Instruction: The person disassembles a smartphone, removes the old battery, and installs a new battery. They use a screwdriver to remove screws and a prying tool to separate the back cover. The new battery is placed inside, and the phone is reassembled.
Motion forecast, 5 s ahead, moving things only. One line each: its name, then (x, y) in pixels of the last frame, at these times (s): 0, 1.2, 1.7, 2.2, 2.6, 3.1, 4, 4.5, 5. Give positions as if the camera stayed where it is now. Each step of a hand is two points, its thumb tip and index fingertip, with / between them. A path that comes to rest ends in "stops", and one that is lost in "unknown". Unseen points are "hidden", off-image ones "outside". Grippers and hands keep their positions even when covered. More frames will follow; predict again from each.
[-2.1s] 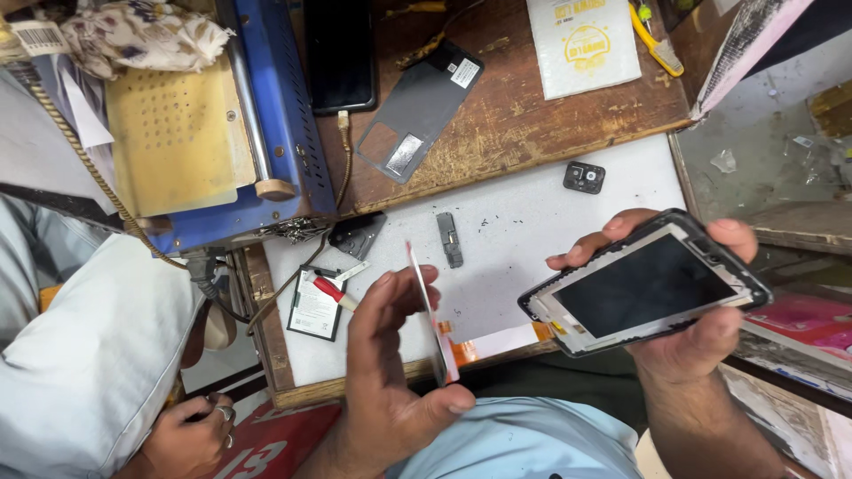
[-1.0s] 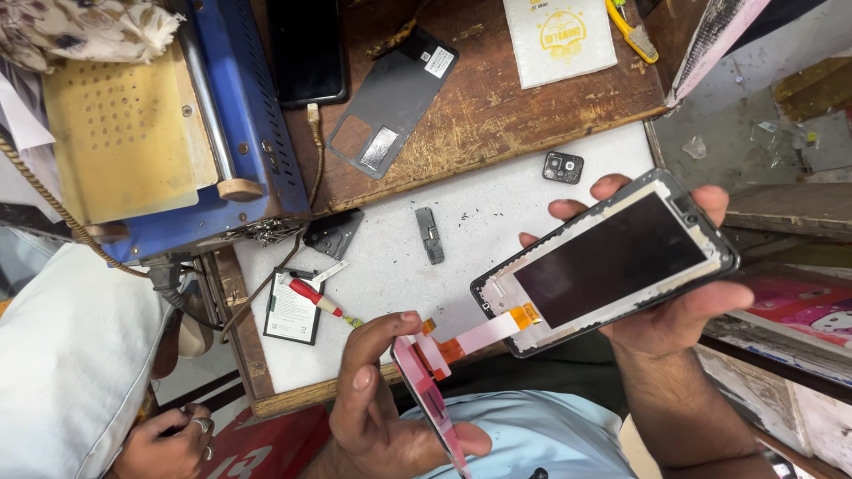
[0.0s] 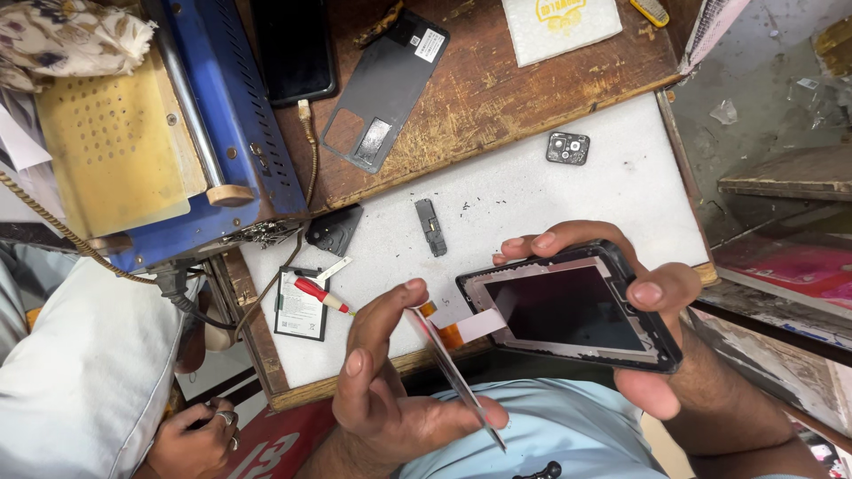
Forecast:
black smartphone chassis: (566, 306) (560, 321) (533, 312) (489, 271) (486, 283) (496, 313) (494, 342) (489, 336) (509, 304)
display panel with red and black printed film: (454, 377) (496, 342) (525, 312) (486, 272) (482, 285) (492, 323) (497, 351) (494, 346) (514, 313)
left hand: (508, 433)/(376, 352) (536, 409)/(429, 306) (555, 388)/(502, 285) (518, 331)/(478, 256) (415, 339)/(422, 309) (423, 354)/(421, 334) (430, 370)/(416, 353) (436, 375)/(412, 357) (446, 379)/(432, 355)
right hand: (666, 413)/(641, 289) (618, 426)/(595, 309) (601, 406)/(601, 232) (536, 271)/(547, 208) (550, 268)/(552, 209) (577, 294)/(560, 267) (579, 329)/(608, 328) (589, 306)/(615, 295) (605, 241)/(597, 219)

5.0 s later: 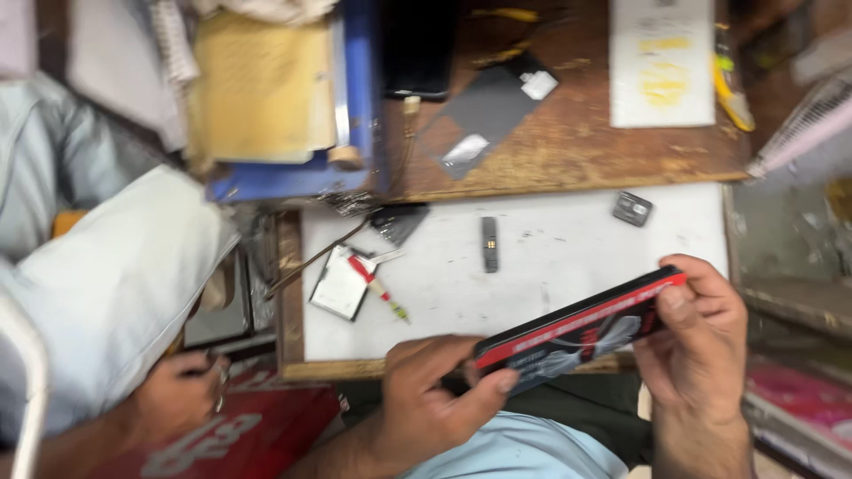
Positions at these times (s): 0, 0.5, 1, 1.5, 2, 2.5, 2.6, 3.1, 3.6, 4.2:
black smartphone chassis: (572, 326) (563, 303) (563, 300) (572, 307) (573, 338) (575, 344) (575, 335) (586, 330) (580, 325) (610, 306)
display panel with red and black printed film: (575, 335) (566, 307) (577, 300) hidden hidden hidden hidden hidden hidden hidden
left hand: (506, 378)/(493, 353) (523, 347)/(510, 320) (544, 364)/(532, 299) (545, 360)/(537, 327) (585, 368)/(583, 329) (583, 362)/(573, 323) (583, 364)/(569, 316) (575, 355)/(568, 324) (569, 409)/(583, 411) (583, 344)/(572, 296)
right hand: (671, 292)/(665, 272) (643, 261)/(629, 245) (617, 257)/(603, 243) (612, 271)/(618, 250) (568, 369)/(593, 357) (573, 358)/(595, 355) (602, 342)/(618, 338) (623, 327)/(656, 285) (639, 256)/(544, 243) (700, 329)/(657, 234)

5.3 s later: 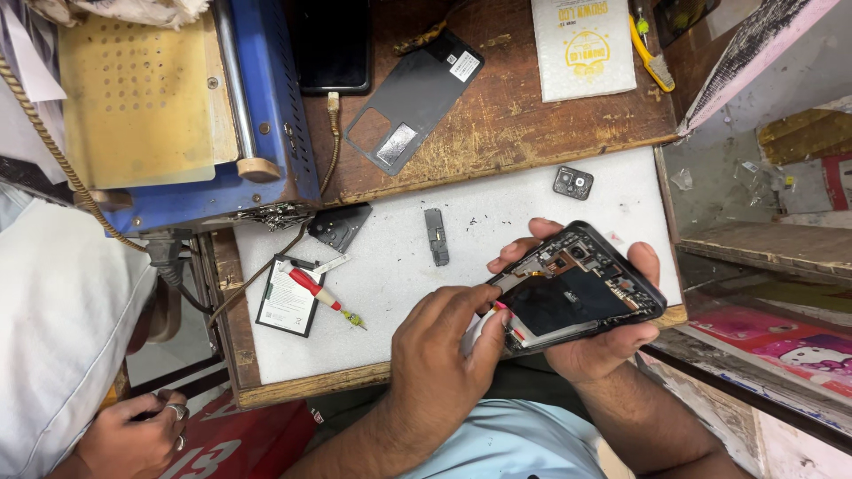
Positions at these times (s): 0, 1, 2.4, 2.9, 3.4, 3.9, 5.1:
black smartphone chassis: (559, 290) (553, 304) (497, 301) (512, 284) (510, 285) stops
left hand: (503, 318)/(493, 295) (504, 313)/(493, 294) (501, 247)/(508, 203) (487, 279)/(477, 260) (480, 273)/(473, 262) (464, 263)/(464, 257) (497, 264)/(481, 218)
right hand: (651, 332)/(636, 239) (652, 314)/(537, 250) (540, 267)/(501, 252) (546, 244)/(507, 213) (547, 242)/(507, 212) (551, 236)/(496, 217) (541, 250)/(512, 218)

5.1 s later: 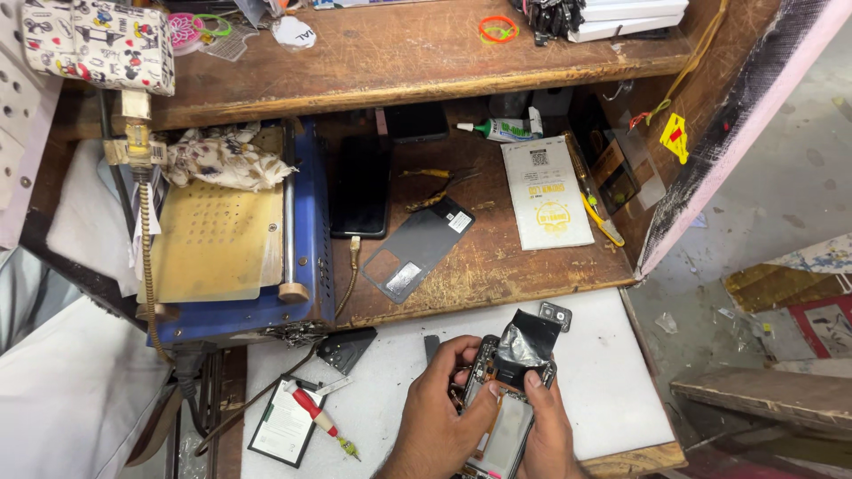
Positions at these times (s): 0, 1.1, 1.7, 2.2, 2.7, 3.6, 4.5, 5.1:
left hand: (495, 387)/(480, 345) (484, 407)/(473, 345) (489, 400)/(478, 347) (481, 392)/(477, 347) (484, 396)/(472, 344) (480, 390)/(478, 353) (474, 401)/(474, 361) (477, 387)/(475, 361)

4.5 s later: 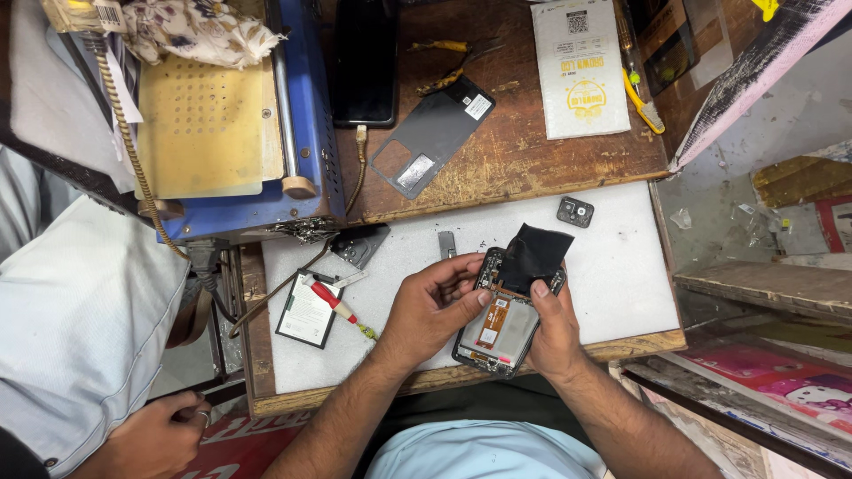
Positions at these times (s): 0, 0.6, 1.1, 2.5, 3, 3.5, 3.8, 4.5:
black smartphone chassis: (509, 314) (507, 307) (521, 276) (509, 281) (508, 282) (506, 282) (538, 278) (539, 280)
left hand: (487, 298)/(488, 259) (490, 284)/(489, 258) (521, 379)/(524, 337) (508, 379)/(530, 341) (508, 367)/(525, 351) (516, 368)/(519, 361) (447, 336)/(440, 303) (330, 331)/(295, 287)
right hand: (539, 284)/(518, 254) (544, 266)/(509, 245) (559, 209)/(490, 208) (537, 214)/(484, 214) (534, 216)/(478, 218) (535, 221)/(482, 226) (574, 223)/(521, 215) (581, 229)/(525, 217)

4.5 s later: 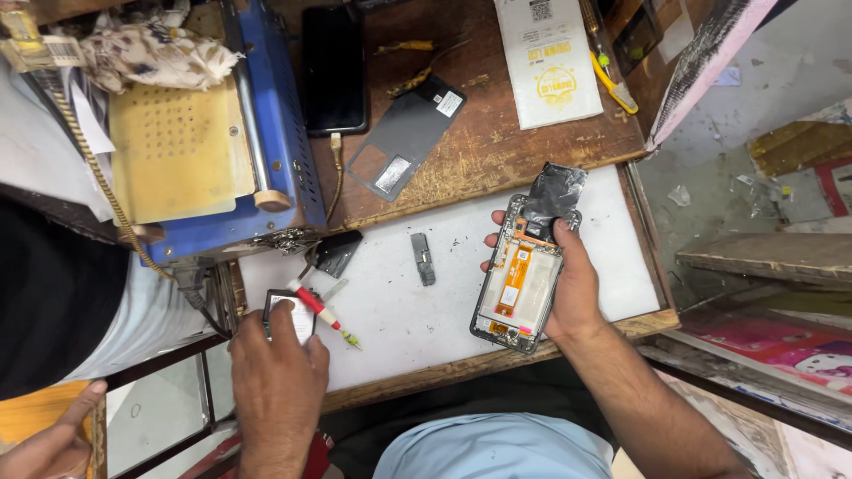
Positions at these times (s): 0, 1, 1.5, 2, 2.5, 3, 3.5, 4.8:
black smartphone chassis: (524, 274) (548, 281) (546, 283) (536, 285) (509, 299) (503, 297) (499, 306) (467, 289)
phone battery with white label: (290, 319) (512, 331) (509, 326) (514, 313) (507, 322) (500, 320) (500, 330) hidden
left hand: (321, 342)/(282, 301) (530, 381)/(523, 322) (532, 365)/(529, 324) (534, 348)/(525, 305) (486, 321)/(488, 314) (488, 324)/(488, 318) (472, 333)/(489, 312) (497, 321)/(441, 237)
right hand: (562, 220)/(507, 213) (621, 264)/(550, 216) (614, 270)/(550, 220) (594, 267)/(527, 224) (553, 253)/(493, 229) (529, 281)/(511, 251) (518, 278)/(497, 247) (502, 290)/(490, 266)

